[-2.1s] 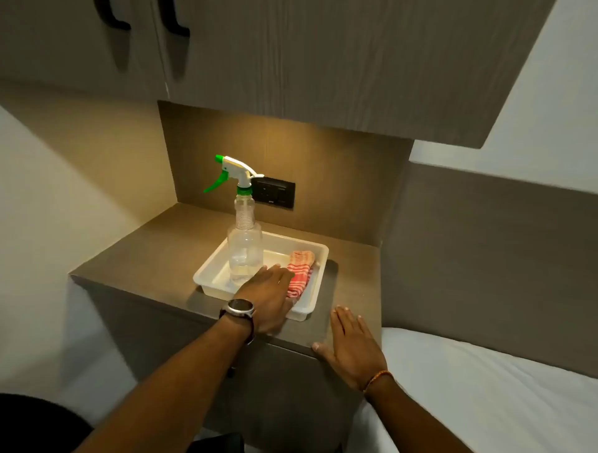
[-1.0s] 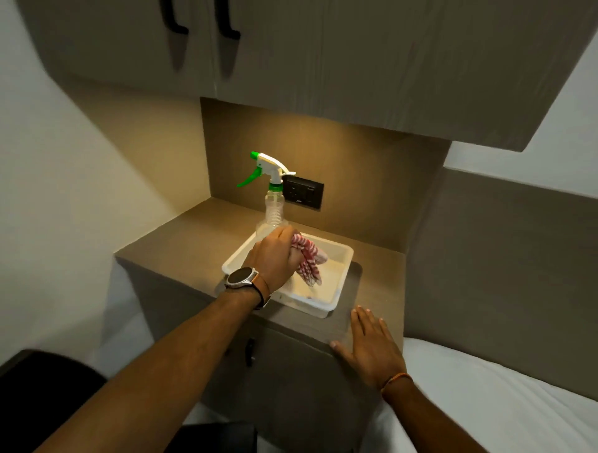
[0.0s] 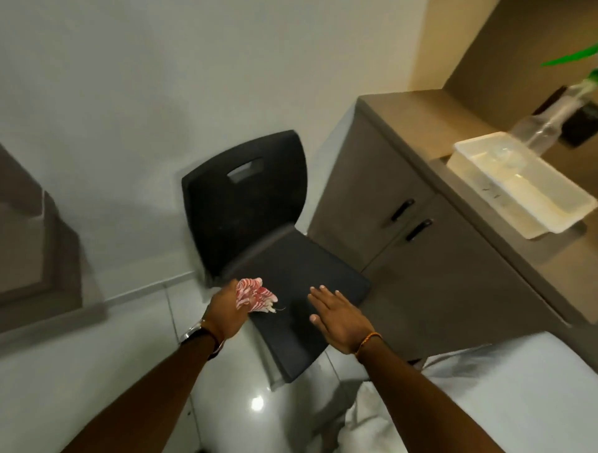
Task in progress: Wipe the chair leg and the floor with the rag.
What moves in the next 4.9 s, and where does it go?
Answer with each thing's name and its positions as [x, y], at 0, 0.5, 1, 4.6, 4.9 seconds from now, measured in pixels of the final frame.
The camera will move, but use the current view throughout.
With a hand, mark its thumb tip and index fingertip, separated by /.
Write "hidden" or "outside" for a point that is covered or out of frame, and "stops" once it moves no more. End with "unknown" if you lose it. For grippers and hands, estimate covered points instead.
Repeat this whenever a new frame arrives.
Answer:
red and white striped rag: [255, 295] [248, 372] [285, 387] [290, 385] [281, 380]
left hand: [251, 301]/[248, 290] [248, 395]/[241, 369] [295, 389]/[276, 369] [294, 380]/[299, 371] [282, 389]/[281, 374]
right hand: [312, 313]/[310, 291] [265, 346]/[255, 335] [265, 352]/[259, 340] [263, 352]/[258, 337] [263, 350]/[258, 335]

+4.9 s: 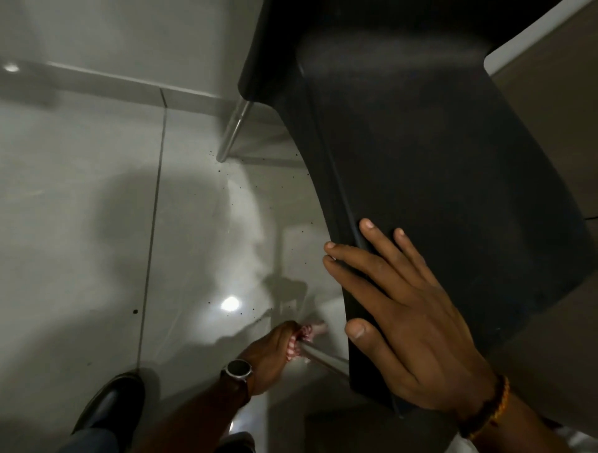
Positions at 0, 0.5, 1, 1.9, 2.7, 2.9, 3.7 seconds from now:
red and white striped rag: [300, 338] [284, 307] [181, 116] [226, 132] [241, 108] [233, 134] [236, 115]
left hand: [296, 353]/[303, 328] [294, 299]/[302, 297] [132, 100]/[164, 109] [220, 125]/[234, 123] [223, 91]/[246, 107] [224, 128]/[245, 125] [225, 96]/[248, 111]
right hand: [353, 309]/[334, 255] [343, 310]/[326, 257] [283, 107]/[285, 74] [282, 115]/[277, 98] [278, 121]/[276, 110] [278, 130]/[281, 119] [277, 124]/[279, 124]

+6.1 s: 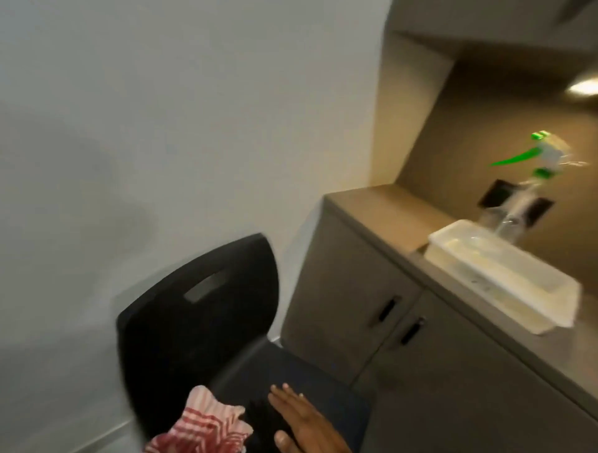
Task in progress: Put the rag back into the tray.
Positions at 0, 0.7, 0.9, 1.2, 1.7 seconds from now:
red and white striped rag: [204, 427] [554, 283] [559, 276] [541, 269] [543, 287]
left hand: [186, 439]/[211, 419] [557, 269]/[539, 262] [564, 261]/[547, 258] [543, 265]/[527, 259] [544, 310]/[535, 294]
right hand: [274, 429]/[269, 386] [597, 369]/outside [567, 377]/[580, 351] [561, 378]/[571, 348] [552, 421]/[561, 397]

